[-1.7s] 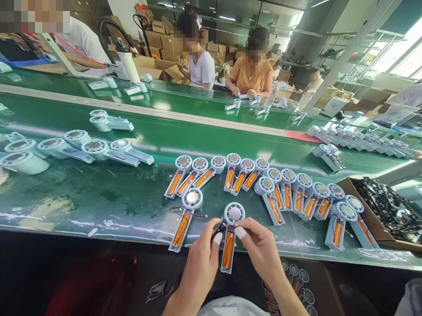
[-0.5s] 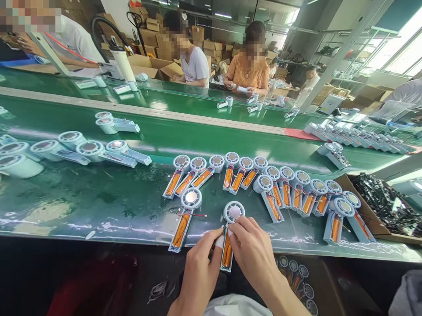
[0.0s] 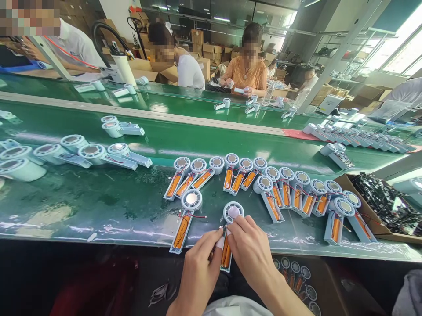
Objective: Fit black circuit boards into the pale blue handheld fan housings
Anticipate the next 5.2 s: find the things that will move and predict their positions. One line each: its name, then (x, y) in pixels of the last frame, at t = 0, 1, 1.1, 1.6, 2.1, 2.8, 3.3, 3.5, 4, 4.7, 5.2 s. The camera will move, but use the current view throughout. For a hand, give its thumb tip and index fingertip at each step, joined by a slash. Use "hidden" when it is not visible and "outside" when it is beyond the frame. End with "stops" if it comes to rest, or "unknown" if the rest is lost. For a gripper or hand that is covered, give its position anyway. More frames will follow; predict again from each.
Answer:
black circuit board: (214, 248) (208, 238) (208, 237) (214, 234) (217, 234) (217, 234) (217, 235) (218, 235) (212, 245) stops
left hand: (217, 241)/(227, 231) (220, 234)/(224, 229) (219, 234)/(224, 229) (219, 234)/(224, 227) (213, 242)/(221, 221) (209, 248)/(226, 227) (213, 245)/(219, 228) (212, 247)/(220, 229) (215, 242)/(223, 227) (218, 240)/(226, 230) (219, 243)/(227, 228)
right hand: (232, 229)/(229, 239) (232, 227)/(227, 233) (233, 228)/(224, 225) (233, 227)/(225, 223) (235, 233)/(230, 236) (231, 226)/(227, 227) (232, 231)/(221, 230) (231, 231)/(219, 233) (230, 228)/(224, 232) (231, 228)/(222, 224) (229, 229)/(221, 232)

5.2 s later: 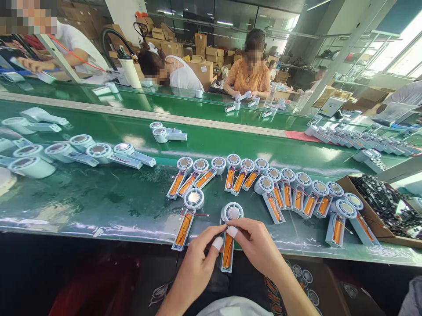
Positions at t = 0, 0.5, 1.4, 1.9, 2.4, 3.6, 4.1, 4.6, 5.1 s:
pale blue handheld fan housing: (230, 234) (232, 238) (230, 226) (230, 230) (232, 230) (231, 223) (236, 224) (235, 222) (240, 212)
black circuit board: (212, 241) (250, 258) (242, 227) (244, 249) (244, 252) (234, 244) (239, 237) (239, 234) (246, 222)
left hand: (220, 241)/(229, 227) (223, 229)/(231, 242) (232, 230)/(230, 218) (229, 226)/(233, 220) (225, 228)/(232, 221) (227, 220)/(229, 209) (239, 219)/(240, 213) (237, 219)/(241, 217) (218, 214)/(218, 214)
right hand: (231, 228)/(223, 231) (237, 230)/(234, 233) (243, 233)/(243, 220) (246, 254)/(247, 257) (236, 231)/(243, 263) (238, 257)/(235, 218) (241, 245)/(235, 221) (239, 242)/(233, 222) (252, 230)/(246, 222)

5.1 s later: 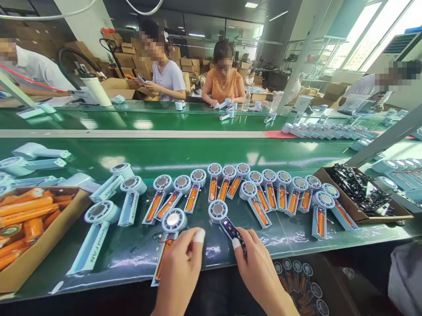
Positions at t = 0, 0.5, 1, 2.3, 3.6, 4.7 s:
pale blue handheld fan housing: (226, 225) (241, 221) (242, 215) (244, 215) (244, 216) (244, 218)
black circuit board: (233, 234) (246, 230) (244, 221) (249, 226) (251, 234) (249, 229)
pale blue handheld fan housing: (168, 243) (189, 242) (206, 241) hidden (211, 233) (214, 225)
right hand: (239, 243)/(233, 234) (250, 242)/(247, 224) (249, 237)/(242, 216) (256, 243)/(247, 223) (254, 245)/(249, 229) (364, 188)/(356, 184)

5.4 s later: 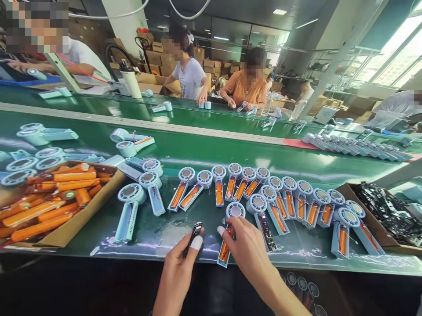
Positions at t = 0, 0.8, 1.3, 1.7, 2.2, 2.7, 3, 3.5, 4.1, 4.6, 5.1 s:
pale blue handheld fan housing: (230, 231) (228, 240) (229, 240) (231, 239) (228, 239) (230, 238) (231, 239) (231, 239) (234, 239) (229, 237) (228, 237)
black circuit board: (194, 235) (214, 239) (207, 240) (208, 240) (210, 245) (207, 244) (214, 243) (216, 243) (219, 243) (211, 243) (210, 241)
left hand: (202, 237)/(204, 232) (210, 239)/(216, 235) (220, 235)/(223, 240) (222, 234)/(222, 243) (220, 237)/(226, 241) (219, 239)/(220, 243) (217, 243)/(220, 257) (216, 247)/(217, 262) (215, 247)/(220, 259) (214, 243)/(216, 252) (210, 243)/(210, 231)
right hand: (227, 229)/(225, 226) (226, 240)/(217, 243) (227, 242)/(218, 238) (229, 243)/(218, 239) (226, 240)/(219, 235) (227, 240)/(221, 243) (229, 241)/(221, 243) (232, 245)/(221, 244) (232, 241)/(218, 242) (243, 245)/(233, 239) (245, 245)/(226, 239)

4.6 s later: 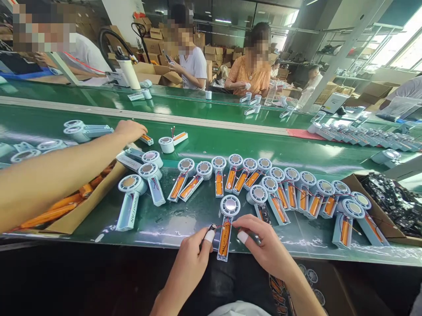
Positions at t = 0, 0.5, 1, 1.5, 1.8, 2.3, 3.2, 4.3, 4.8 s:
black circuit board: (209, 233) (208, 230) (207, 232) (208, 229) (209, 232) (204, 242) (208, 235) (209, 232) (216, 230)
left hand: (211, 232)/(214, 241) (208, 232)/(208, 221) (208, 234)/(211, 224) (210, 230)/(216, 231) (208, 232)/(210, 222) (209, 238)/(215, 225) (204, 240)/(216, 220) (207, 236)/(212, 227) (209, 242)/(219, 230)
right hand: (241, 235)/(230, 228) (243, 235)/(224, 229) (225, 221)/(219, 222) (222, 230)/(213, 232) (223, 226)/(216, 231) (223, 228)/(216, 232) (230, 235)/(219, 233) (225, 228)/(219, 232) (225, 229)/(217, 230)

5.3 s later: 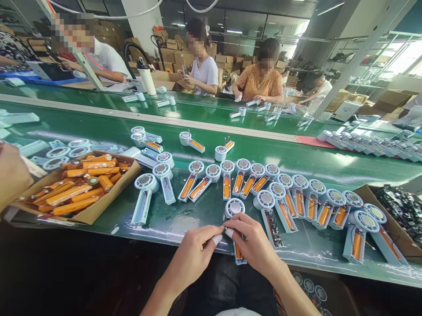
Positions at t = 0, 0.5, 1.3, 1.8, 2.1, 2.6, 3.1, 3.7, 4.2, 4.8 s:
pale blue handheld fan housing: (237, 230) (237, 230) (237, 230) (232, 237) (226, 229) (227, 230) (231, 234) (228, 228) (231, 223) (233, 223)
black circuit board: hidden hidden (221, 242) (248, 272) (246, 226) (239, 255) (248, 255) (239, 238) (236, 233) (233, 244)
left hand: (217, 235)/(230, 231) (217, 233)/(230, 229) (215, 224)/(227, 219) (240, 235)/(243, 230) (227, 223)/(230, 224) (228, 225)/(230, 222) (232, 229)/(237, 223) (227, 224)/(232, 222) (228, 224)/(224, 212) (230, 221)/(231, 214)
right hand: (233, 230)/(219, 229) (230, 229)/(220, 230) (229, 230)/(228, 231) (240, 240)/(236, 243) (240, 227)/(241, 217) (233, 261)/(239, 270) (242, 228)/(239, 262) (238, 239)/(236, 239) (240, 241)/(239, 218) (236, 260)/(234, 220)

